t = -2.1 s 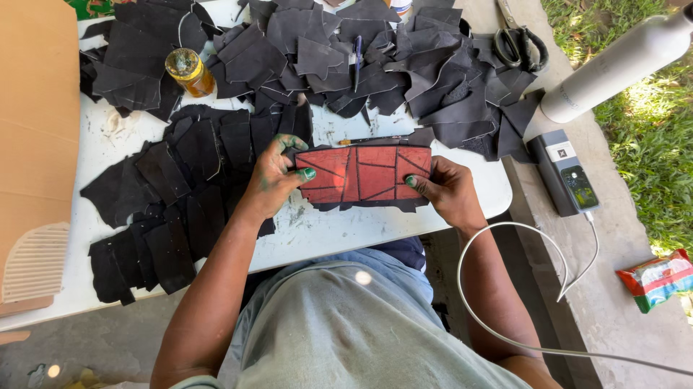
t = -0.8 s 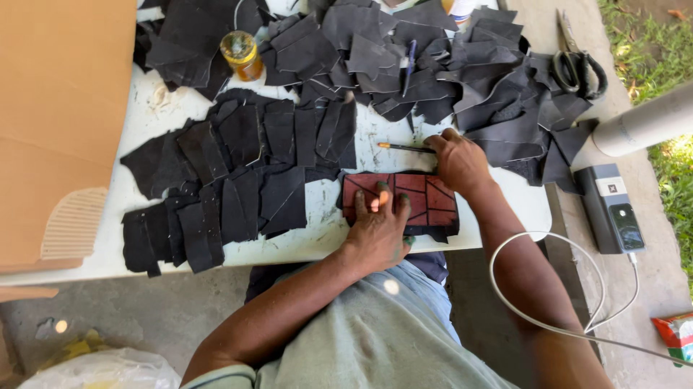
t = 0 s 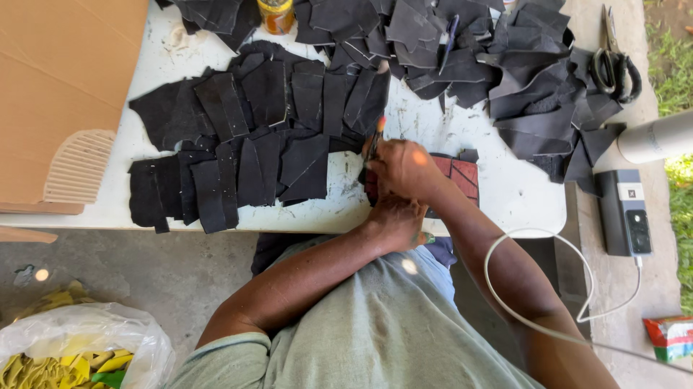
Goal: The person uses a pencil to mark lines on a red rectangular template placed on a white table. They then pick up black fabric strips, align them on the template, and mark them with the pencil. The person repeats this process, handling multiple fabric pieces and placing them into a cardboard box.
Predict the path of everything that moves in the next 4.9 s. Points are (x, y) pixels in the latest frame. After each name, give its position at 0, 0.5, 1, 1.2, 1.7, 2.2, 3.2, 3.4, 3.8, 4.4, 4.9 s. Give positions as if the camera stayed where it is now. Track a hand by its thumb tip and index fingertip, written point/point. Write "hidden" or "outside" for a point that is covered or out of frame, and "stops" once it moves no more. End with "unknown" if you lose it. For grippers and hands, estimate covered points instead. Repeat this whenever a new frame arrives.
red rectangular template: (439, 180) (440, 180) (439, 182) (439, 183) (443, 182) (444, 183) (408, 186) (413, 189) (414, 186) (402, 183) (405, 183)
black pencil with orange end: (375, 142) (369, 146) (373, 123) (371, 122) (374, 116) (378, 114) (458, 137) (495, 139) (437, 121) (389, 118) (411, 121)
black patchwork fabric piece: (449, 159) (450, 160) (451, 161) (451, 162) (453, 160) (455, 160) (436, 222) stops
left hand: (424, 239)/(415, 209) (423, 242)/(414, 213) (414, 213)/(418, 198) (411, 215)/(417, 204) (415, 208)/(424, 189) (412, 212)/(425, 188) (416, 210)/(435, 178) (427, 213)/(438, 180) (418, 213)/(438, 179) (423, 208)/(441, 187) (430, 212)/(435, 180)
right hand: (371, 173)/(376, 165) (366, 175)/(371, 165) (368, 152)/(370, 140) (364, 155)/(368, 146) (368, 154)/(369, 144) (370, 144)/(374, 131) (429, 159)/(427, 155) (458, 170)/(459, 168) (417, 155)/(420, 146) (374, 150)/(372, 142) (396, 152)/(403, 150)

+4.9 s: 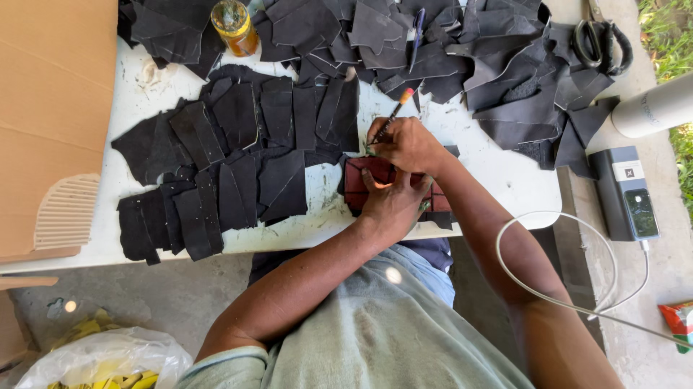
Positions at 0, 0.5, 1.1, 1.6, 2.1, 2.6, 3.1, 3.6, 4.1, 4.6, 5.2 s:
black pencil with orange end: (389, 119) (388, 111) (365, 115) (389, 119) (405, 114) (435, 117) (441, 126) (445, 127) (469, 133) (423, 125) (489, 129)
left hand: (422, 207)/(424, 174) (420, 206)/(427, 172) (412, 203)/(423, 177) (416, 208)/(425, 176) (414, 211)/(422, 177) (417, 211)/(426, 175) (407, 212)/(429, 177) (414, 208)/(435, 180) (411, 209)/(433, 179) (418, 207)/(435, 178) (418, 204)/(433, 176)
right hand: (381, 151)/(388, 147) (384, 149)/(389, 144) (356, 150)/(357, 148) (369, 151)/(368, 148) (385, 154)/(384, 150) (413, 151)/(412, 148) (423, 152)/(426, 150) (430, 157)/(434, 156) (449, 162)/(454, 161) (426, 158)/(430, 151) (468, 157)/(471, 152)

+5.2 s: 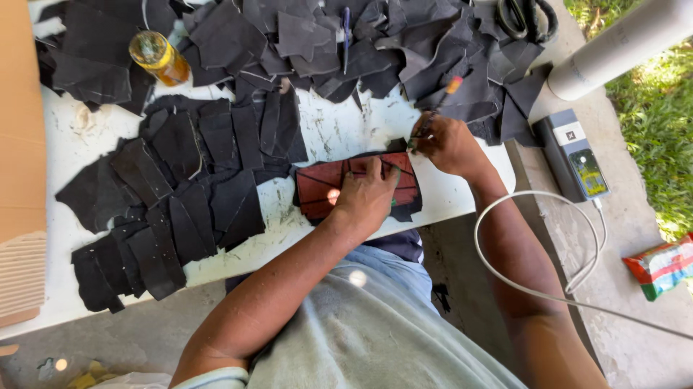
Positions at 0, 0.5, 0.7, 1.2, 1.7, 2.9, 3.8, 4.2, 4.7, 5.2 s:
black pencil with orange end: (433, 110) (423, 105) (393, 113) (431, 114) (452, 120) (448, 175) (443, 176) (459, 175) (432, 188) (446, 180)
black patchwork fabric piece: (398, 211) (400, 208) (402, 207) (403, 206) (401, 207) (403, 206) (403, 208) (402, 209) (379, 212) (384, 211)
right hand: (418, 141)/(420, 135) (410, 140)/(413, 132) (395, 144)/(399, 133) (415, 146)/(414, 144) (426, 150)/(427, 143) (425, 194)/(429, 196) (424, 194)/(428, 192) (435, 197)/(433, 194) (406, 204)/(404, 200) (418, 200)/(418, 198)

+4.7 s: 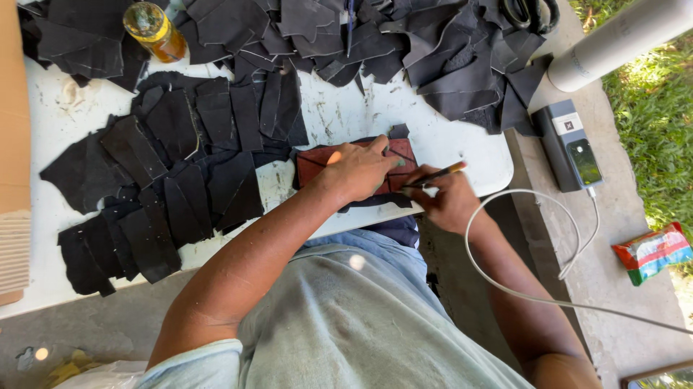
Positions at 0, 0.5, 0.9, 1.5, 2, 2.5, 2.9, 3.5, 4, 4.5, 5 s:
black pencil with orange end: (433, 176) (446, 169) (457, 168) (421, 178) (429, 182) (394, 183) (400, 192) (353, 203) (366, 199) (417, 190) (353, 202)
black patchwork fabric piece: (377, 200) (383, 200) (385, 199) (359, 201) (357, 203) (348, 204) (342, 206) (399, 198) (325, 205) (353, 204) (398, 201)
left hand: (374, 177)/(397, 161) (373, 176)/(396, 159) (374, 176)/(396, 159) (351, 180)/(388, 165) (351, 180)/(386, 163) (335, 183)/(378, 170) (329, 180)/(385, 170) (325, 178)/(377, 166) stops
right hand: (406, 192)/(404, 188) (418, 188)/(417, 186) (429, 189)/(428, 188) (391, 195)/(390, 190) (388, 195)/(386, 191) (376, 200)/(376, 193) (371, 209)/(365, 199) (335, 212)/(334, 202) (346, 208)/(346, 201) (387, 199)/(385, 192) (333, 213)/(334, 204)

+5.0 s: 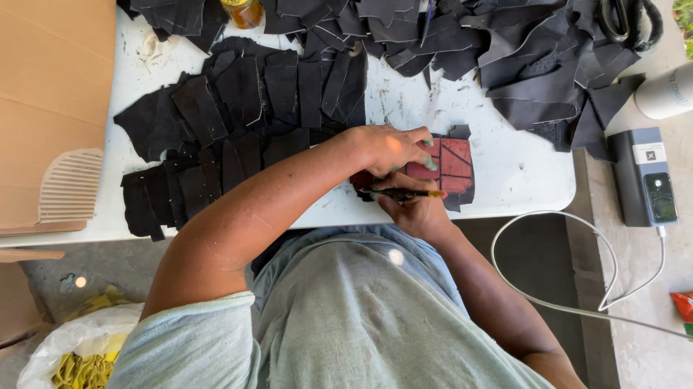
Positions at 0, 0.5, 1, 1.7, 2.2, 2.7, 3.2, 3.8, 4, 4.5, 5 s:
red rectangular template: (418, 166) (423, 167) (416, 163) (431, 158) (424, 156) (422, 154) (420, 155) (436, 174) (448, 161) (434, 81) (426, 73)
black pencil with orange end: (404, 193) (402, 196) (547, 159) (366, 134) (376, 160) (374, 145) (380, 153) (527, 116) (530, 124) (508, 102) (508, 102)
black patchwork fabric piece: (450, 200) (452, 200) (427, 196) (462, 131) (464, 192) (466, 190) (456, 192) (455, 201) (455, 201) (440, 179) (447, 180)
left hand: (378, 167)/(430, 165) (382, 168)/(430, 166) (397, 192)/(431, 172) (427, 219)/(435, 174) (430, 212)/(443, 166) (432, 215)/(446, 164) (431, 214)/(442, 164) (416, 204)/(409, 151) (432, 190)/(422, 150) (419, 136)/(425, 112) (394, 161)/(380, 133)
right hand: (381, 202)/(384, 192) (387, 200)/(388, 190) (494, 154)/(494, 147) (358, 151)/(371, 147) (367, 176)/(380, 173) (365, 172)/(383, 169) (367, 174)/(370, 168) (505, 150)/(524, 137) (514, 154)/(538, 137) (460, 180)/(493, 152) (483, 159)/(504, 147)

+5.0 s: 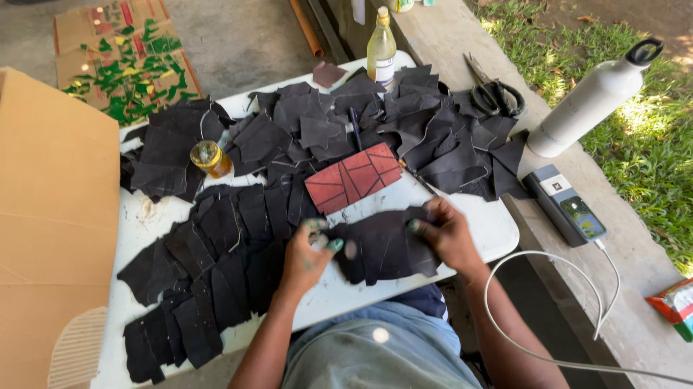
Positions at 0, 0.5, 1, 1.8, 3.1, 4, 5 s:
black patchwork fabric piece: (383, 246) (368, 228) (348, 227) hidden hidden hidden hidden
black patchwork fabric piece: (158, 266) (158, 266) (158, 266) (158, 266) (146, 254) (303, 219) (353, 233)
left hand: (341, 243)/(325, 223) (315, 217)/(320, 200) (292, 230)/(297, 213) (146, 202)/(121, 194) (184, 227)/(171, 226) (245, 216)/(256, 209) (303, 235)/(300, 226)
right hand: (411, 222)/(423, 209) (424, 207)/(421, 192) (428, 203)/(418, 187) (371, 236)/(366, 224) (224, 266)/(210, 238) (356, 215)/(362, 200) (409, 222)/(408, 207)

